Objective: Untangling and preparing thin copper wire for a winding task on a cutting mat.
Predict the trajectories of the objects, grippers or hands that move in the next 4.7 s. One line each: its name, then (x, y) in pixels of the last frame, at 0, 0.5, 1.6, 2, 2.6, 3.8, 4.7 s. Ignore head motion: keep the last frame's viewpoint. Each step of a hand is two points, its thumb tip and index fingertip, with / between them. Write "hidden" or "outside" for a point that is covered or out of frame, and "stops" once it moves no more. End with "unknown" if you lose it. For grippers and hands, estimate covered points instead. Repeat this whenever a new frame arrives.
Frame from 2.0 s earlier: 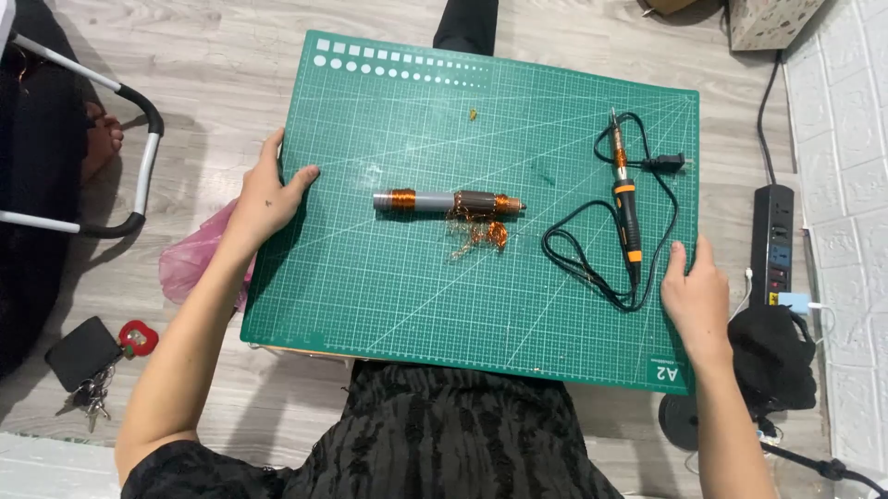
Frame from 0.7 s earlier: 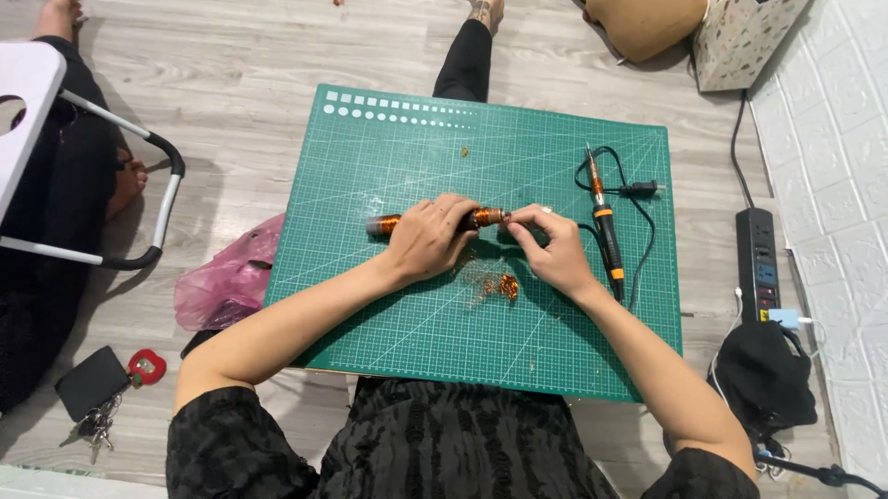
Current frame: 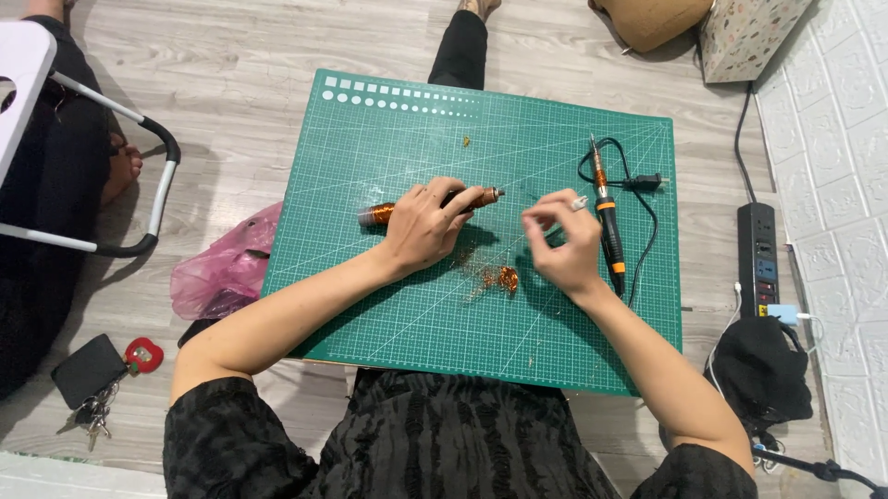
gray cylindrical rotor with copper windings: (431, 207) (420, 205) (424, 212) (426, 211) (429, 223) (453, 162) (456, 161)
tangled bundle of thin copper wire: (497, 279) (497, 279) (497, 279) (505, 266) (551, 209) (557, 200) (546, 197)
left hand: (470, 209)/(483, 184) (460, 209)/(473, 188) (464, 213)/(481, 194) (469, 212)/(487, 202) (485, 237)/(490, 241) (483, 165)/(470, 151) (479, 177)/(486, 133)
right hand: (526, 213)/(522, 213) (556, 196)/(553, 190) (493, 317)/(489, 258) (501, 278)/(492, 251) (543, 228)/(543, 192) (546, 220)/(547, 195) (539, 217)/(542, 193)

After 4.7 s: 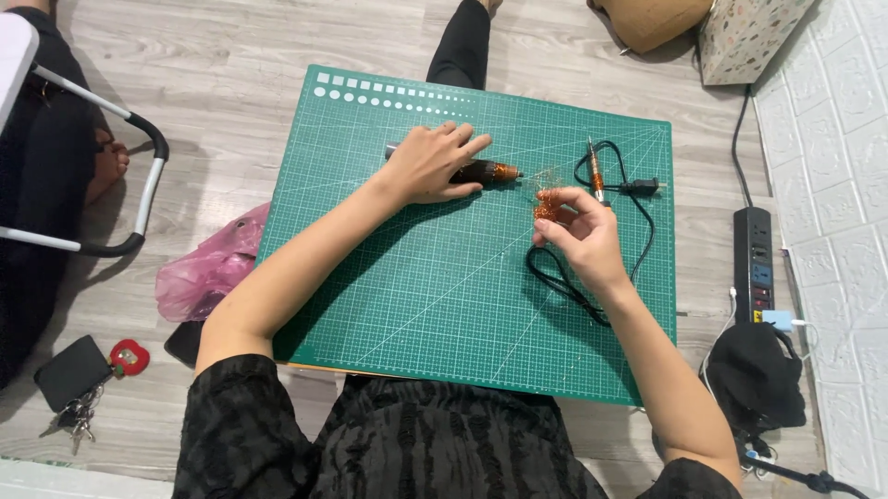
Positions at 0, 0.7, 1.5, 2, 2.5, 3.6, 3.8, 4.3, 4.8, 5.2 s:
tangled bundle of thin copper wire: (545, 202) (523, 231) (509, 244) (507, 244) (507, 246) (500, 236) stops
left hand: (479, 181)/(485, 136) (489, 257)/(494, 209) (489, 249)/(490, 236) (488, 245)/(486, 233) (486, 247)/(483, 237) (486, 247)/(488, 211) (485, 246)/(487, 215) (479, 238)/(472, 228) stops
right hand: (538, 222)/(542, 198) (508, 241)/(510, 210) (494, 253)/(496, 229) stops

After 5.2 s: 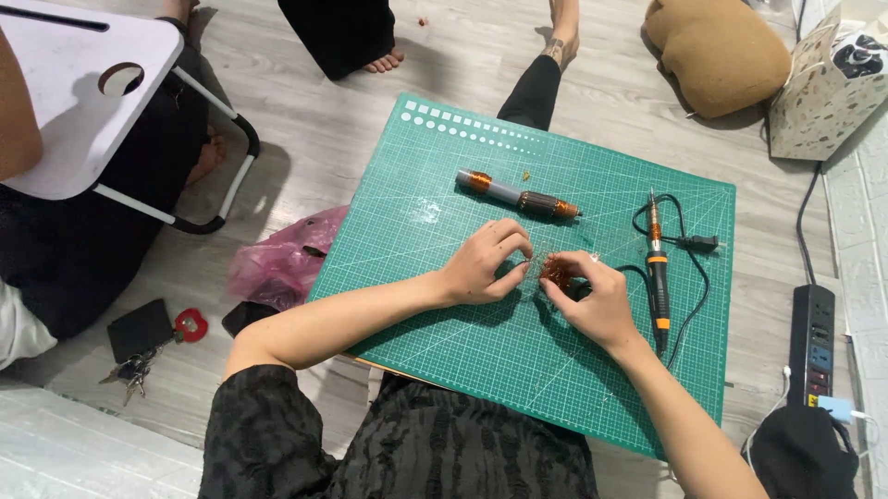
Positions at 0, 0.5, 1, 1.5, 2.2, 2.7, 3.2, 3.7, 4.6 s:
tangled bundle of thin copper wire: (551, 270) (550, 268) (550, 273) (531, 241) (529, 259) (529, 274) (522, 248) (514, 222) (515, 245)
left hand: (528, 262)/(525, 257) (527, 261)/(527, 255) (538, 260)/(539, 249) (507, 217)/(512, 213) (519, 258)/(530, 222) (534, 294)/(541, 268) (522, 251)/(520, 238) (511, 219)/(503, 213) (525, 258)/(535, 235)
right hand: (543, 280)/(550, 259) (542, 278)/(549, 257) (532, 279)/(565, 229) (557, 262)/(557, 255) (554, 266)/(550, 261) (551, 265)/(547, 268) (554, 269)/(542, 263) (561, 269)/(540, 258) (558, 262)/(554, 258)

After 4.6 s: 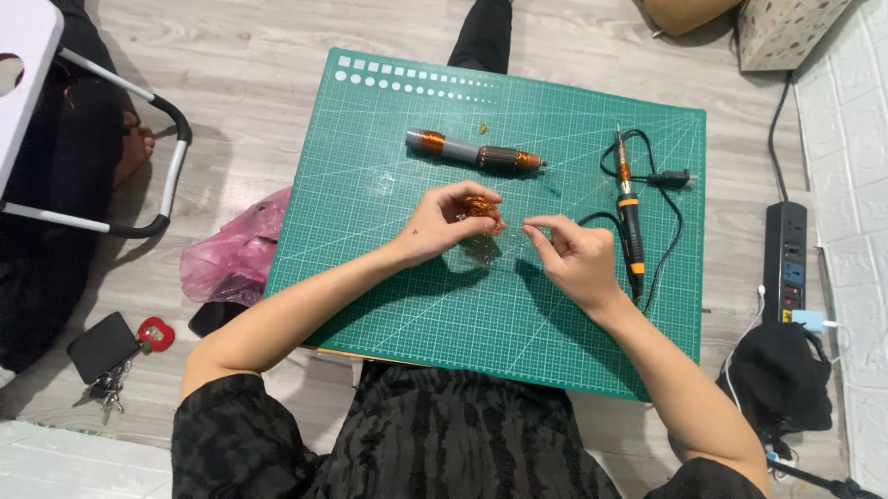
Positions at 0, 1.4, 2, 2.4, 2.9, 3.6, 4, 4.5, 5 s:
tangled bundle of thin copper wire: (481, 212) (475, 233) (496, 243) (492, 239) (488, 239) (489, 236) stops
left hand: (494, 224)/(502, 198) (492, 235)/(496, 225) (493, 252)/(500, 225) (496, 242)/(502, 223) (500, 239)/(503, 221) (502, 236)/(502, 218) (497, 228)/(499, 209) (497, 231)/(500, 209) (500, 233)/(504, 213)
right hand: (529, 225)/(524, 222) (520, 232)/(517, 229) (523, 228)/(518, 230) (522, 230)/(521, 231) (512, 239)/(508, 234) (511, 234)/(508, 234) (517, 227)/(515, 214) (521, 225)/(512, 227) (514, 226)/(506, 223)

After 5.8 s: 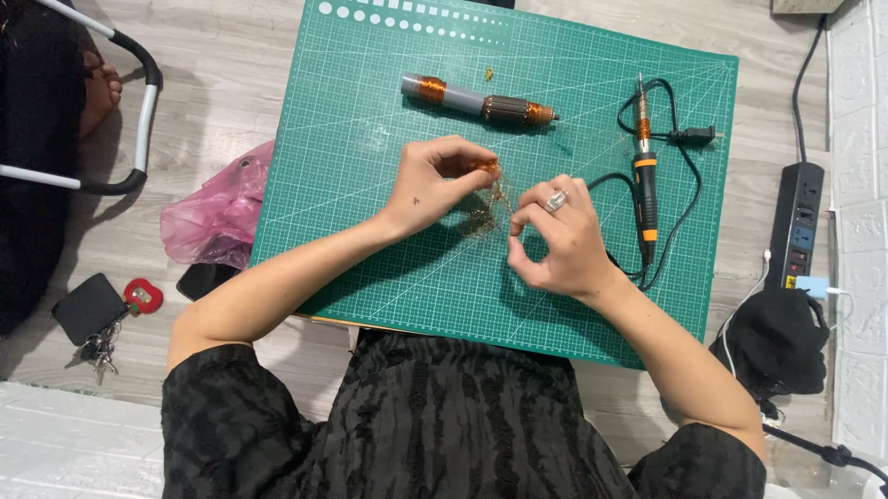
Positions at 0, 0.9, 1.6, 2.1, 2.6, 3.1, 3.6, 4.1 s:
tangled bundle of thin copper wire: (491, 180) (481, 159) (459, 135) (415, 95) (385, 78) (361, 60) (352, 54) (385, 62)
left hand: (492, 175)/(498, 156) (481, 157)/(486, 133) (463, 122)/(460, 101) (406, 67)/(404, 50) (378, 52)/(374, 36) (351, 34)/(347, 20) (344, 37)/(340, 27) (374, 40)/(369, 29)
right hand: (508, 227)/(518, 232) (516, 208)/(507, 204) (516, 217)/(493, 218) (511, 250)/(514, 247) (555, 289)/(546, 296) (622, 272)/(616, 272) (842, 193)/(768, 218) (646, 135)/(651, 145)

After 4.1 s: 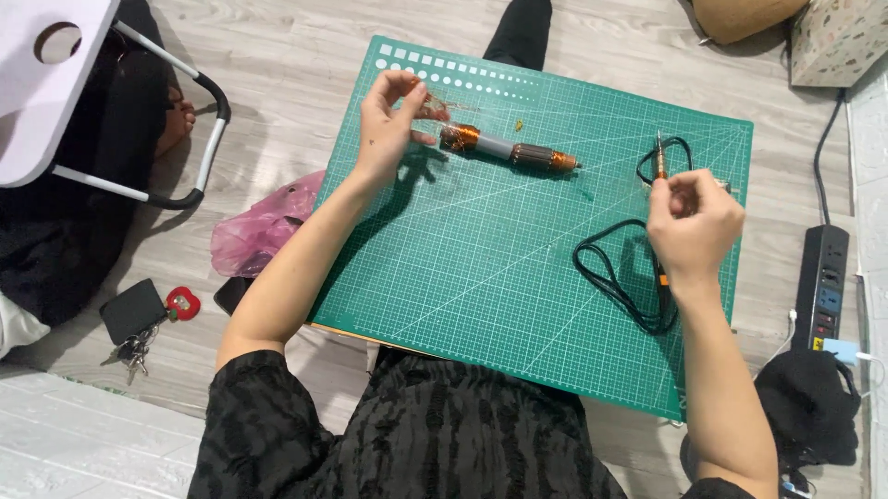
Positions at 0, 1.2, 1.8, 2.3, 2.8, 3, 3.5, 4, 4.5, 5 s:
tangled bundle of thin copper wire: (431, 107) (494, 213) (505, 214) (510, 227) (515, 215) (521, 223) stops
left hand: (424, 88)/(420, 79) (517, 222)/(525, 209) (524, 218)/(529, 214) (529, 226)/(538, 210) (518, 210)/(523, 208) (522, 213)/(529, 223) (518, 218)/(530, 229) (516, 209)/(525, 219) (519, 201)/(537, 203) (530, 219)/(537, 225)
right hand: (664, 183)/(668, 192) (569, 218)/(559, 218) (558, 231)/(551, 230) (548, 235)/(544, 234) (561, 230)/(558, 225) (558, 231)/(557, 229) (555, 231)/(550, 229) (543, 236)/(555, 224) (542, 235)/(544, 229) (539, 237)/(541, 229)

